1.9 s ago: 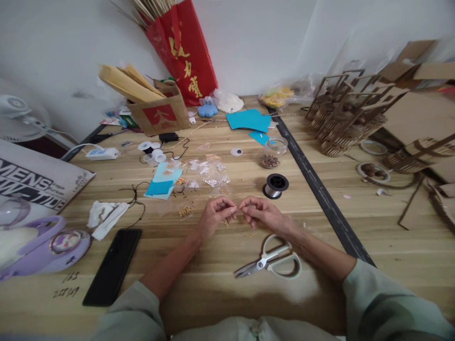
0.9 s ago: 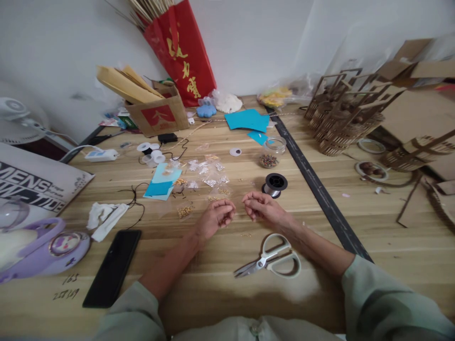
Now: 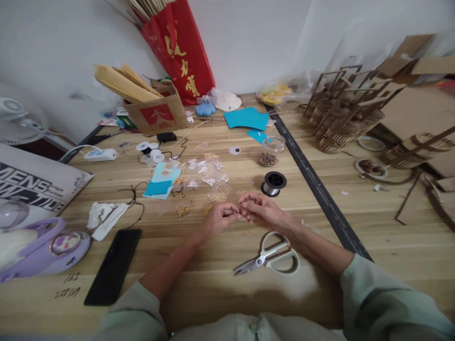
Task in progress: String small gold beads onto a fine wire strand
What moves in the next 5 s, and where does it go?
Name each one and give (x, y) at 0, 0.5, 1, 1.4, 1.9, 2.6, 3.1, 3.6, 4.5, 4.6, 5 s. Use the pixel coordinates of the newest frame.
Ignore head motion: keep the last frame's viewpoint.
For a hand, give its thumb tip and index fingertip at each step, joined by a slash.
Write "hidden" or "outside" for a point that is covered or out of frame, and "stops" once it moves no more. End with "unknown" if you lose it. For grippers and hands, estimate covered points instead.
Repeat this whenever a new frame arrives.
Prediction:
fine wire strand with gold beads: (242, 215) (237, 210) (233, 214) (229, 218) (231, 219) (227, 225) (228, 221) (228, 219) (228, 216) (229, 215) (230, 212)
left hand: (245, 218)/(241, 219) (237, 210)/(232, 214) (231, 214)/(225, 218) (224, 223)/(220, 226) (238, 215)/(235, 218) (238, 221)/(235, 221) (236, 217)/(235, 216) (235, 225)/(231, 224) (230, 205)/(227, 207) stops
right hand: (242, 204)/(240, 204) (240, 208)/(237, 202) (242, 206)/(239, 210) (236, 208)/(237, 211) (241, 198)/(243, 199) (231, 225)/(227, 226) (234, 208)/(229, 208) (229, 229)/(224, 228) (231, 195)/(229, 195) (231, 196)/(229, 196) (235, 194)/(232, 193)

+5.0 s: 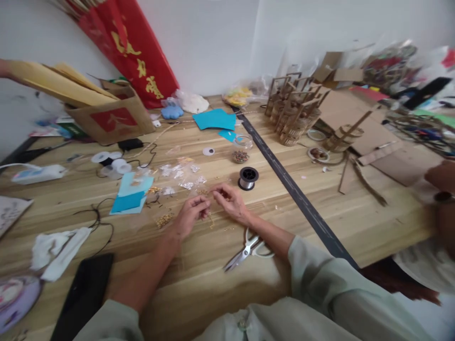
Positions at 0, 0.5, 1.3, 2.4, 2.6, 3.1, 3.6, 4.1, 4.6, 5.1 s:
right hand: (213, 194)/(210, 193) (207, 206)/(207, 203) (210, 203)/(207, 203) (211, 201)/(209, 202) (210, 202)/(208, 203) (209, 201)/(208, 203) (208, 201)/(206, 198) (208, 202)/(207, 203) stops

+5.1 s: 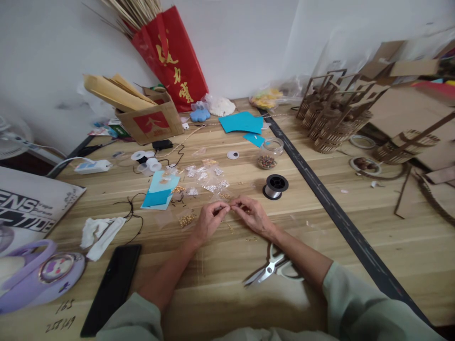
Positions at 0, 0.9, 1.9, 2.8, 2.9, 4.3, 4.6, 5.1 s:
left hand: (230, 209)/(230, 213) (228, 206)/(229, 215) (229, 212)/(231, 208) (226, 204)/(224, 205) (224, 203)/(222, 204) (223, 204)/(222, 205) (224, 205)/(222, 204) (228, 208)/(226, 208)
right hand: (233, 208)/(231, 209) (233, 209)/(231, 209) (232, 211)/(231, 212) (235, 207)/(230, 197) (235, 206)/(231, 197) (238, 195)/(240, 198) (237, 198)/(239, 201) (229, 210)/(227, 207)

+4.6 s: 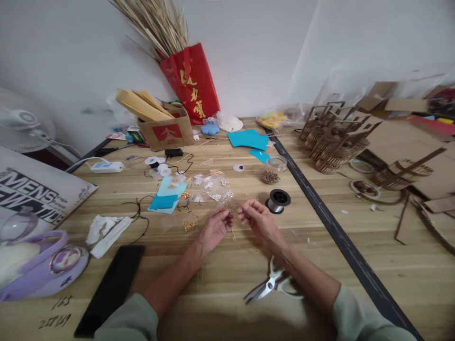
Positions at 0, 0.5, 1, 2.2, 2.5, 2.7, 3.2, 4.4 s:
left hand: (230, 213)/(228, 212) (234, 216)/(232, 216) (234, 215)/(234, 216) (237, 219)/(237, 221) (238, 222)/(236, 223) (239, 224)/(235, 226) (232, 216)/(231, 217) (236, 219)/(234, 219)
right hand: (243, 207)/(244, 210) (235, 218)/(232, 216) (238, 217)/(233, 217) (239, 218)/(240, 224) (238, 221)/(239, 224) (238, 223)/(236, 226) (242, 214)/(237, 210) (245, 207)/(242, 205)

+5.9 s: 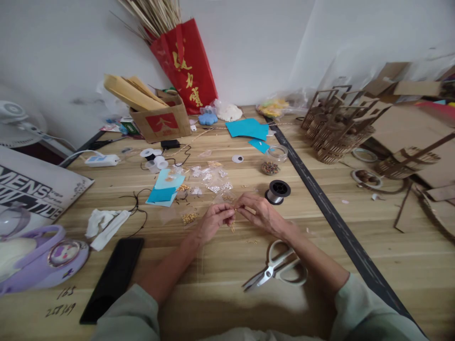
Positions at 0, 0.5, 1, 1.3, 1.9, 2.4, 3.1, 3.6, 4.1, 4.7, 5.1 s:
right hand: (239, 211)/(234, 213) (239, 210)/(237, 212) (238, 213)/(237, 216) (238, 212)/(237, 216) (240, 212)/(238, 216) (242, 207)/(242, 212) stops

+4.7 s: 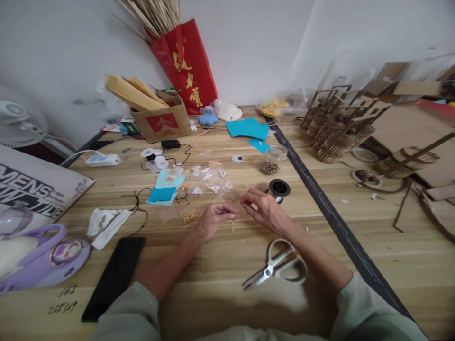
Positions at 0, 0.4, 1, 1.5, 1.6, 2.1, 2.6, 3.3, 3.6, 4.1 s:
left hand: (238, 218)/(236, 214) (234, 212)/(233, 208) (231, 209)/(229, 206) (231, 209)/(229, 208) (231, 210)/(230, 209) (235, 213)/(235, 212) (235, 212)/(235, 212) (231, 209)/(230, 208) stops
right hand: (244, 204)/(243, 208) (244, 205)/(243, 209) (244, 206)/(244, 210) (241, 206)/(242, 208) (241, 206)/(240, 206) (237, 211)/(231, 212) (238, 209)/(235, 213) (243, 201)/(238, 191) (244, 199)/(242, 197) (250, 194)/(249, 197)

